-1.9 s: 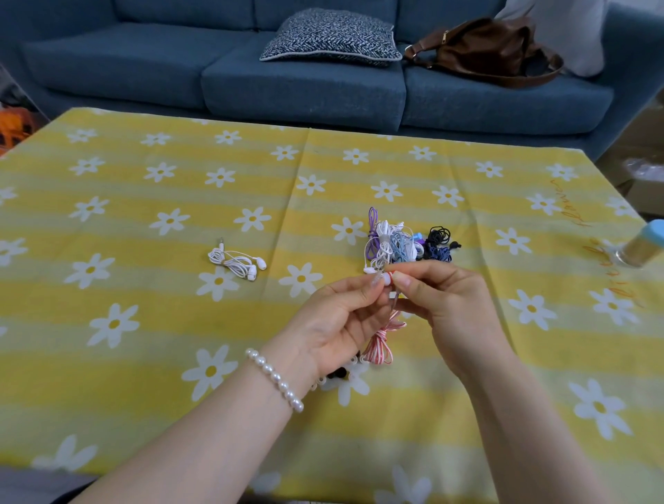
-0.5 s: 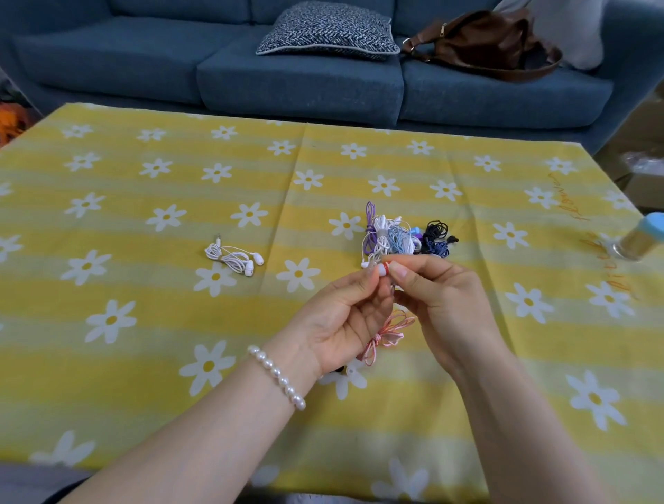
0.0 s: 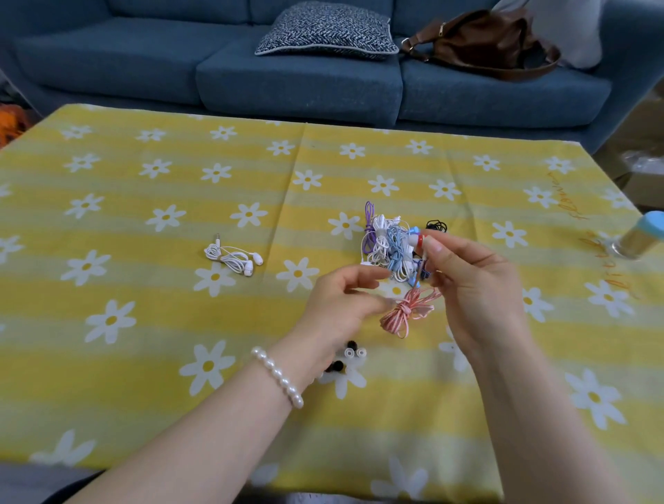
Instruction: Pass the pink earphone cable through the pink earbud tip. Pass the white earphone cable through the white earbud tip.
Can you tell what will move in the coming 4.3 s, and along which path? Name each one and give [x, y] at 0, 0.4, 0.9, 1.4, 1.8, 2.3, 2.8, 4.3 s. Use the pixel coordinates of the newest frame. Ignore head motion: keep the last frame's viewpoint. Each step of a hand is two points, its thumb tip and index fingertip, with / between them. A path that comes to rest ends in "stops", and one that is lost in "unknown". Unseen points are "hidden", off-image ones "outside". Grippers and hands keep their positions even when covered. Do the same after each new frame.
pink earphones: [405, 309] [376, 291] [235, 230] [231, 300] [212, 292] stops
white earphones: [381, 234] [381, 234] [381, 234] [381, 234] [381, 234] [383, 220] [370, 234] [408, 338]
left hand: [395, 299]/[395, 274] [388, 289]/[390, 285] [260, 232]/[257, 222] [251, 273]/[237, 232] [304, 285]/[302, 250] [326, 287]/[325, 249] [360, 277]/[370, 248] [393, 308]/[377, 288]
right hand: [426, 241]/[416, 233] [415, 245]/[410, 231] [376, 305]/[379, 298] [388, 299]/[384, 292] [365, 276]/[368, 251] [375, 236]/[384, 214] [449, 234]/[401, 241] [395, 291]/[398, 294]

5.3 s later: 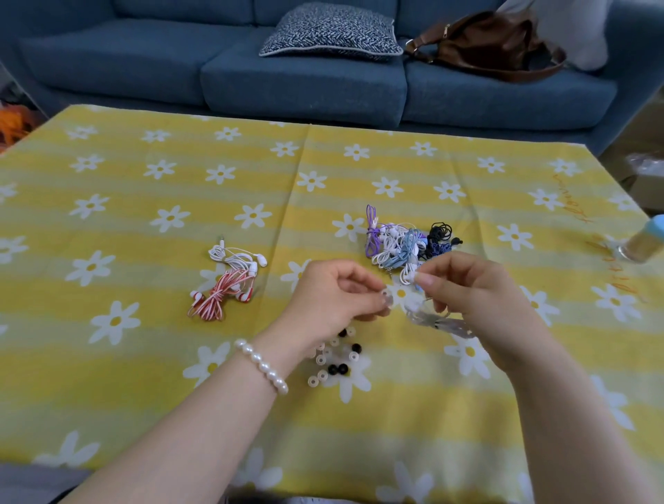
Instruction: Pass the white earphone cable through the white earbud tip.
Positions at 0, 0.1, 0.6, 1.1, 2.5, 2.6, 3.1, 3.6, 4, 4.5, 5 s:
white earphones: [440, 322] [431, 311] [426, 301] [421, 303] [405, 322] [408, 321] [413, 322] [406, 323] [401, 329] [406, 328] [428, 318]
white earbud tip: [387, 296] [380, 278] [391, 269] [392, 274] [388, 264] [389, 264] [391, 265] hidden hidden hidden hidden
left hand: [388, 304]/[383, 292] [384, 288]/[381, 274] [382, 278]/[395, 266] [389, 279]/[393, 266] [384, 271]/[394, 266] [384, 272]/[394, 265] [389, 273]/[402, 272] [398, 253]/[406, 268] [395, 285]/[388, 273] [382, 268]/[384, 276] [361, 351]/[349, 343]
right hand: [411, 277]/[414, 282] [412, 273]/[413, 274] [411, 272]/[404, 268] [399, 274]/[401, 273] [400, 272]/[391, 269] [394, 272]/[394, 268] [397, 269]/[395, 265] [412, 263]/[398, 263] [412, 260]/[407, 252] [395, 276]/[391, 263] [423, 258]/[421, 250]

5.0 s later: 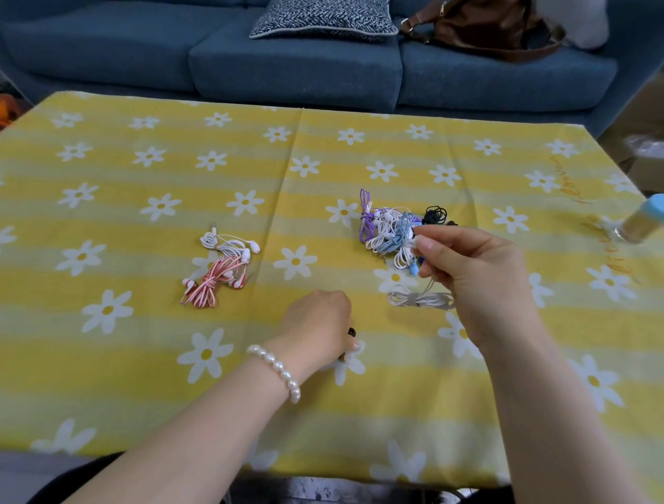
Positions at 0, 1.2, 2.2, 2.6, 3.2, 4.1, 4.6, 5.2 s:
white earphones: [420, 299] [388, 290] [384, 289] [384, 282] [379, 290] [381, 256] [255, 236] [204, 245]
white earbud tip: hidden [364, 248] [377, 251] [381, 246] [376, 245] hidden hidden hidden
left hand: [355, 335]/[343, 327] [369, 249]/[377, 250] [375, 255]/[387, 254] [380, 252]/[390, 247] [375, 248]/[382, 253] [408, 306]/[404, 260] [301, 226]/[299, 236] [218, 233]/[217, 236]
right hand: [415, 240]/[412, 231] [387, 250]/[385, 238] [382, 249]/[383, 243] [389, 245]/[382, 237] [386, 250]/[376, 238] [383, 247]/[429, 240] [381, 245]/[389, 244] [398, 274]/[397, 270]

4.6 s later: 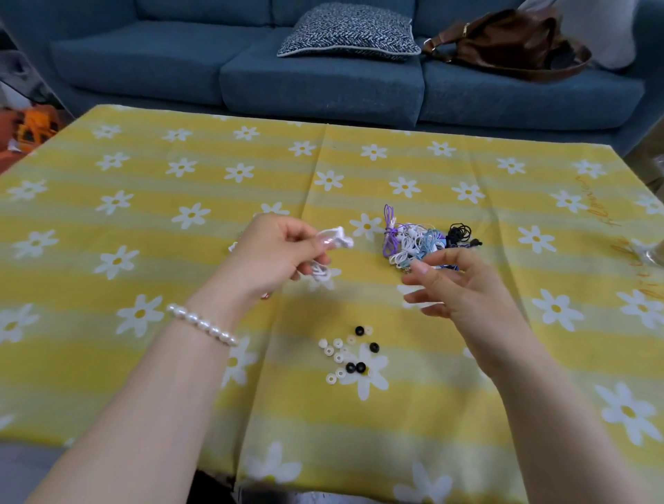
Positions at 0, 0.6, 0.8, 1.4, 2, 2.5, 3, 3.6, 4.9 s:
white earphones: [323, 258] [250, 258] [262, 264] stops
white earphones: hidden [424, 265] [424, 265] [424, 265] [424, 265] [424, 265] [446, 208] [432, 266] [426, 318]
light blue earphones: [427, 247] [427, 247] [427, 247] [427, 247] [462, 254] [492, 302] [492, 302] hidden hidden
left hand: [333, 241]/[331, 251] [248, 244]/[246, 246] [274, 235]/[272, 218] [347, 290]/[347, 286] [356, 296]/[353, 288] [359, 303]/[358, 297] [363, 297]/[362, 289] [406, 249]/[430, 284] [419, 290]/[432, 313]
right hand: [412, 262]/[419, 261] [424, 291]/[423, 287] [428, 286]/[419, 278] [434, 281]/[425, 279] [489, 228]/[484, 222] [414, 273]/[413, 257] [451, 230]/[440, 218] [438, 254]/[460, 270] [422, 279]/[402, 284]

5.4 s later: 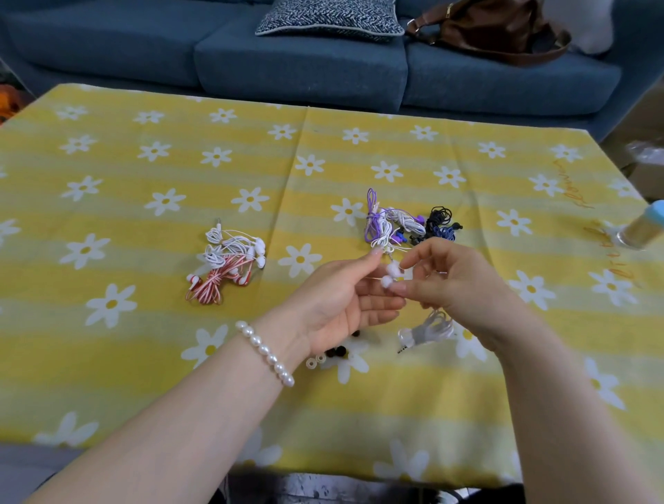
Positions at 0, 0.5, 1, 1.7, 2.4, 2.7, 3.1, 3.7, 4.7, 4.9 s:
white earphones: [427, 329] [435, 321] [437, 333] [415, 320] [396, 312] [397, 312] [400, 310] [393, 309] [385, 345] [400, 339]
white earbud tip: hidden [302, 328] [302, 329] [329, 296] [365, 249] [373, 251] [375, 254] [377, 250] [374, 251] hidden
left hand: [386, 249]/[406, 274] [360, 263]/[366, 269] [303, 327]/[311, 313] [345, 286]/[351, 269] [370, 252]/[375, 251] [378, 259]/[383, 255] [376, 256]/[384, 254] [376, 257]/[386, 254] [357, 236]/[370, 262] [336, 241]/[339, 245]
right hand: [386, 286]/[399, 270] [403, 263]/[416, 283] [392, 293]/[414, 310] [386, 262]/[390, 282] [396, 238]/[375, 239] [389, 242]/[365, 245] [388, 242]/[368, 248] [388, 243]/[371, 252] [381, 237]/[364, 254] [382, 269]/[374, 247]

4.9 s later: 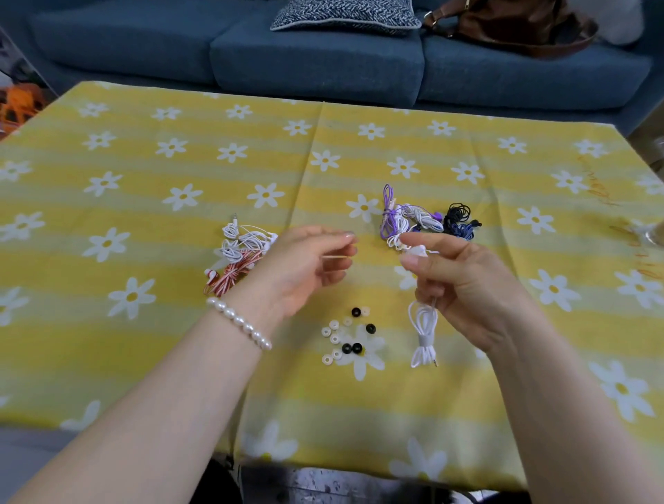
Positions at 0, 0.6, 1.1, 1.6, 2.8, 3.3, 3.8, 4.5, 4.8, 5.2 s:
white earphones: [424, 337] [430, 332] [427, 328] [426, 327] [417, 299] [418, 297] [416, 300] [405, 303] [402, 308] [398, 308]
white earbud tip: hidden hidden hidden [339, 308] [391, 245] stops
left hand: [354, 237]/[357, 241] [330, 322]/[343, 319] [355, 311]/[353, 301] [343, 312]/[343, 307] [390, 254]/[398, 252] [392, 256]/[403, 252] [393, 255]/[411, 249] [394, 252]/[404, 250] [395, 251]/[407, 259] [388, 238]/[408, 258]
right hand: [403, 265]/[394, 244] [405, 264]/[403, 247] [411, 253]/[402, 243] [405, 256]/[396, 248] [400, 242]/[396, 236] [403, 243]/[397, 233] [401, 244]/[393, 235] [407, 241]/[399, 202] [403, 247]/[394, 206] [409, 249]/[394, 206]

